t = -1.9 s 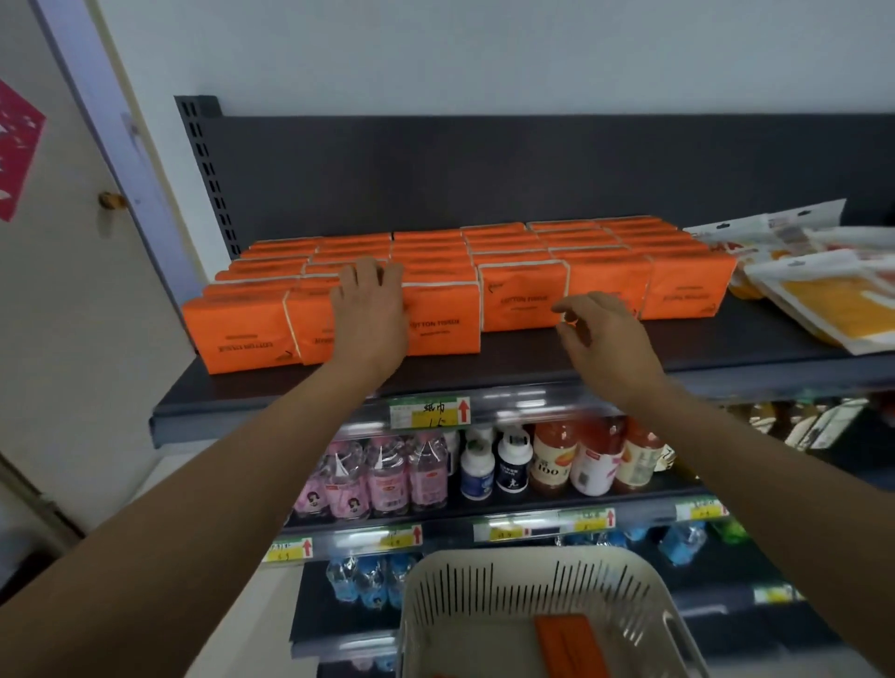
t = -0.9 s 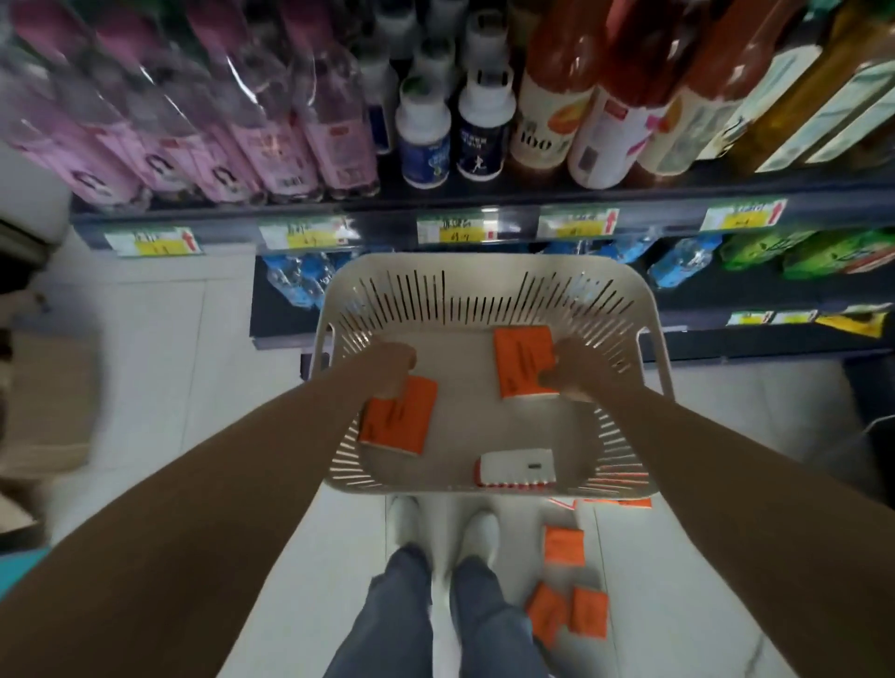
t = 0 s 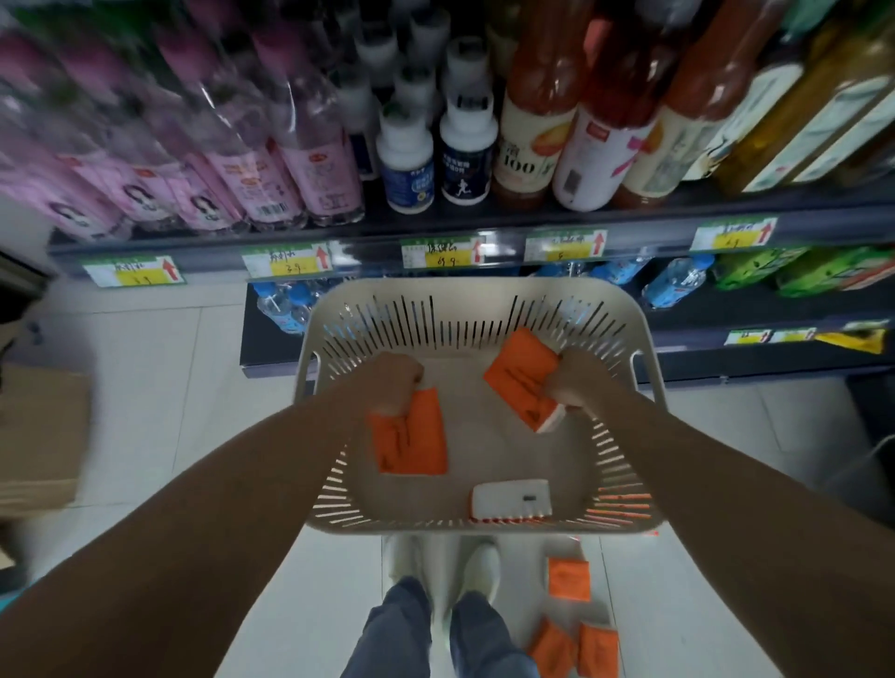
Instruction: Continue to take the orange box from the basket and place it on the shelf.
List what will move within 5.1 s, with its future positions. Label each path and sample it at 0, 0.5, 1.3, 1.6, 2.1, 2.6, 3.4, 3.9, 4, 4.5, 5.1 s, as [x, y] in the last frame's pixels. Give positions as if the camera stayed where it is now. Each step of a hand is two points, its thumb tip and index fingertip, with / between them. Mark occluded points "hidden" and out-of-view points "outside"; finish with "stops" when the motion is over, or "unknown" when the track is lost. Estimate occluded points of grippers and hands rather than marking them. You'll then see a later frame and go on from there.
orange tissue pack: [411, 433] [465, 282] outside outside outside outside outside stops
orange tissue pack: [527, 379] [644, 221] hidden outside outside outside outside stops
orange tissue pack: [510, 500] [510, 500] [510, 500] [510, 500] [510, 500] [510, 500] [510, 500] [510, 500] [504, 489] [503, 450] outside
left hand: [403, 397]/[408, 390] [424, 270]/[465, 186] unknown
right hand: [540, 386]/[549, 383] [683, 233]/[678, 173] unknown

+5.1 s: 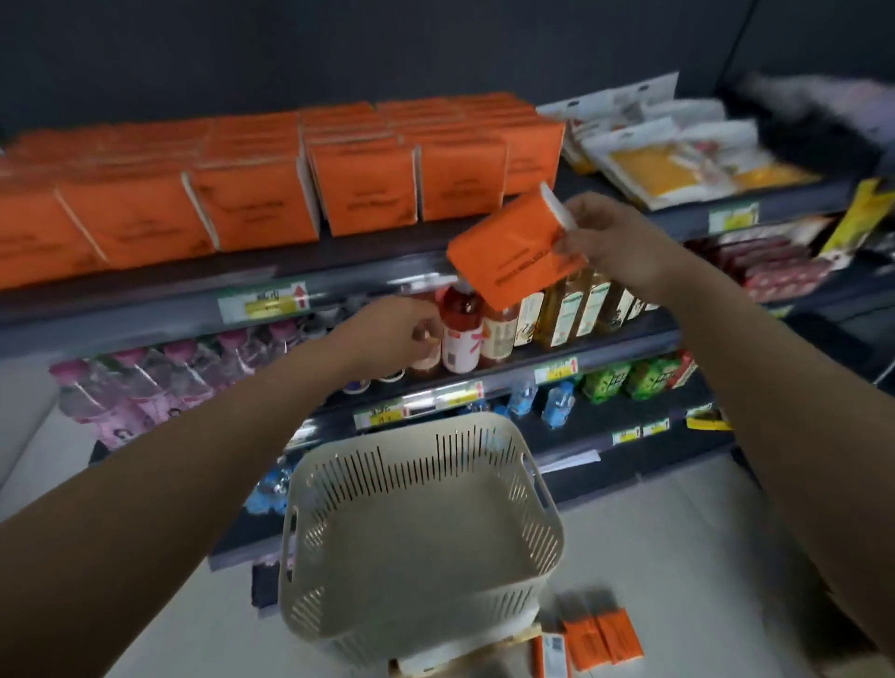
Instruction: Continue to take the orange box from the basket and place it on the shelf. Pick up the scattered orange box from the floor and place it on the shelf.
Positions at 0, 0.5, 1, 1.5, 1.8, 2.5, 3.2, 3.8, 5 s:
orange tissue pack: [515, 247] [584, 148] [538, 170] [536, 173] stops
left hand: [435, 343]/[437, 337] [443, 261]/[445, 250] [445, 259]/[445, 253] [453, 276]/[454, 270] [439, 323]/[436, 317] [305, 517]/[305, 512] [373, 521]/[375, 513] outside outside/[548, 672]
right hand: [555, 251]/[556, 232] [618, 151]/[622, 141] [574, 177]/[568, 166] [588, 164]/[592, 154] [555, 213]/[548, 208] [519, 489]/[525, 476] [559, 538]/[558, 517] outside outside

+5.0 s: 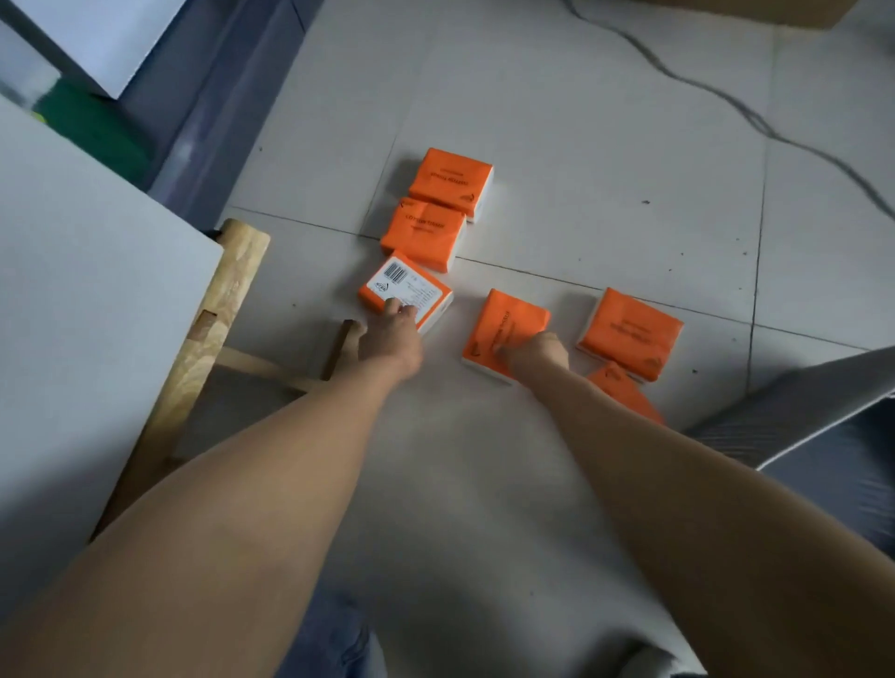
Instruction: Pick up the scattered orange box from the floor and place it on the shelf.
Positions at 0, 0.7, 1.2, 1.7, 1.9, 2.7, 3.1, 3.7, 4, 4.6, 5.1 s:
orange tissue pack: [406, 291] [431, 327] [450, 334] [480, 285] [539, 57] hidden hidden hidden hidden hidden hidden
orange tissue pack: [505, 333] [506, 317] [520, 307] [614, 232] outside hidden hidden hidden hidden hidden hidden
left hand: [412, 341]/[412, 311] [404, 336]/[432, 304] [433, 349]/[433, 322] [445, 295]/[437, 271] [461, 80]/[429, 58] unknown
right hand: [492, 344]/[531, 345] [504, 330]/[526, 321] [536, 325]/[548, 312] [660, 273]/[658, 219] outside unknown

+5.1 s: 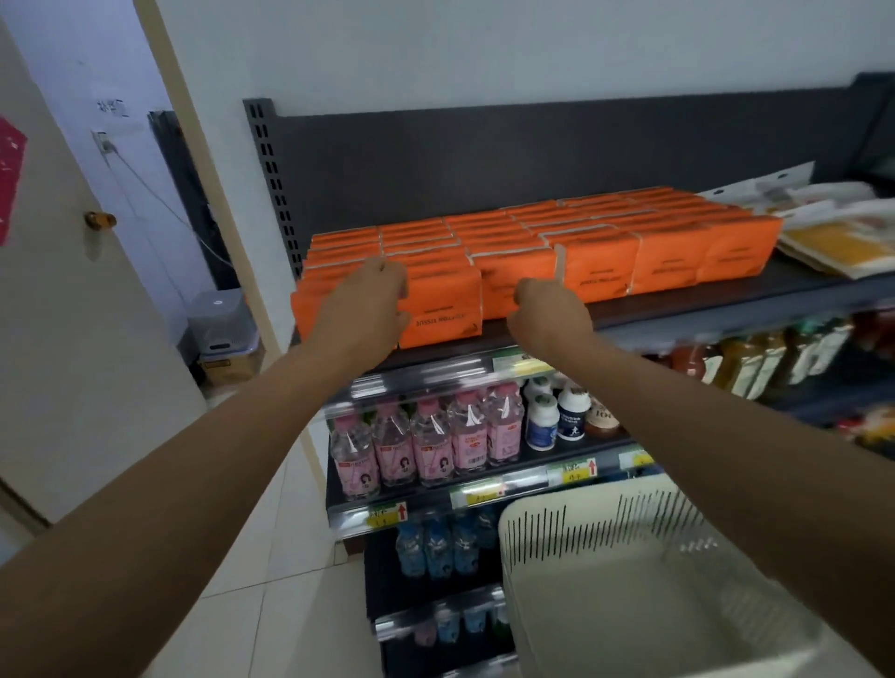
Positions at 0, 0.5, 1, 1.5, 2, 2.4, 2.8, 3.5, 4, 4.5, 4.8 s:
left hand: [402, 309]/[398, 289] [842, 572]/[853, 569] outside outside outside outside outside outside outside outside outside
right hand: [525, 312]/[523, 306] outside outside outside outside outside outside outside outside outside outside

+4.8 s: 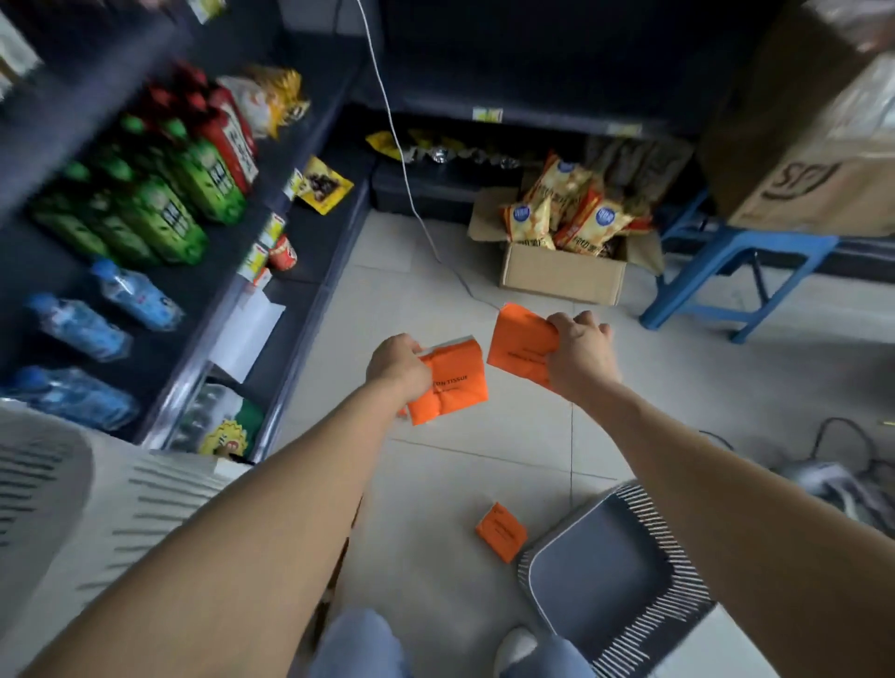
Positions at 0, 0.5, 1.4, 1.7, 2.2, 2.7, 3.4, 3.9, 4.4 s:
orange tissue pack: [447, 380] outside hidden hidden hidden hidden hidden hidden hidden
orange tissue pack: [524, 345] outside hidden hidden hidden hidden hidden hidden hidden
left hand: [423, 372]/[418, 349] outside unknown
right hand: [551, 356]/[547, 316] outside unknown

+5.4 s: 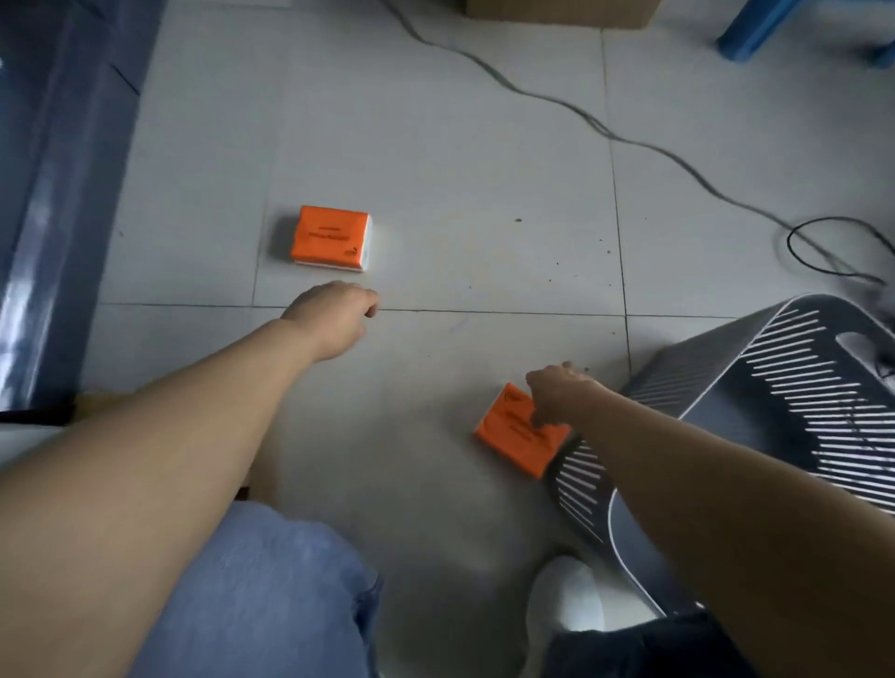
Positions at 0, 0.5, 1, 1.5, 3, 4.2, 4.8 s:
orange tissue pack: [331, 238] [331, 238] [336, 238] [367, 276] hidden hidden hidden
orange tissue pack: [522, 429] [509, 400] [455, 275] [444, 264] hidden hidden hidden
left hand: [353, 315]/[368, 309] [329, 290]/[335, 276] [316, 244]/[318, 205] [357, 295]/[340, 254] unknown
right hand: [536, 418]/[537, 393] [507, 400]/[514, 372] [478, 271]/[476, 254] [477, 265]/[465, 239] unknown

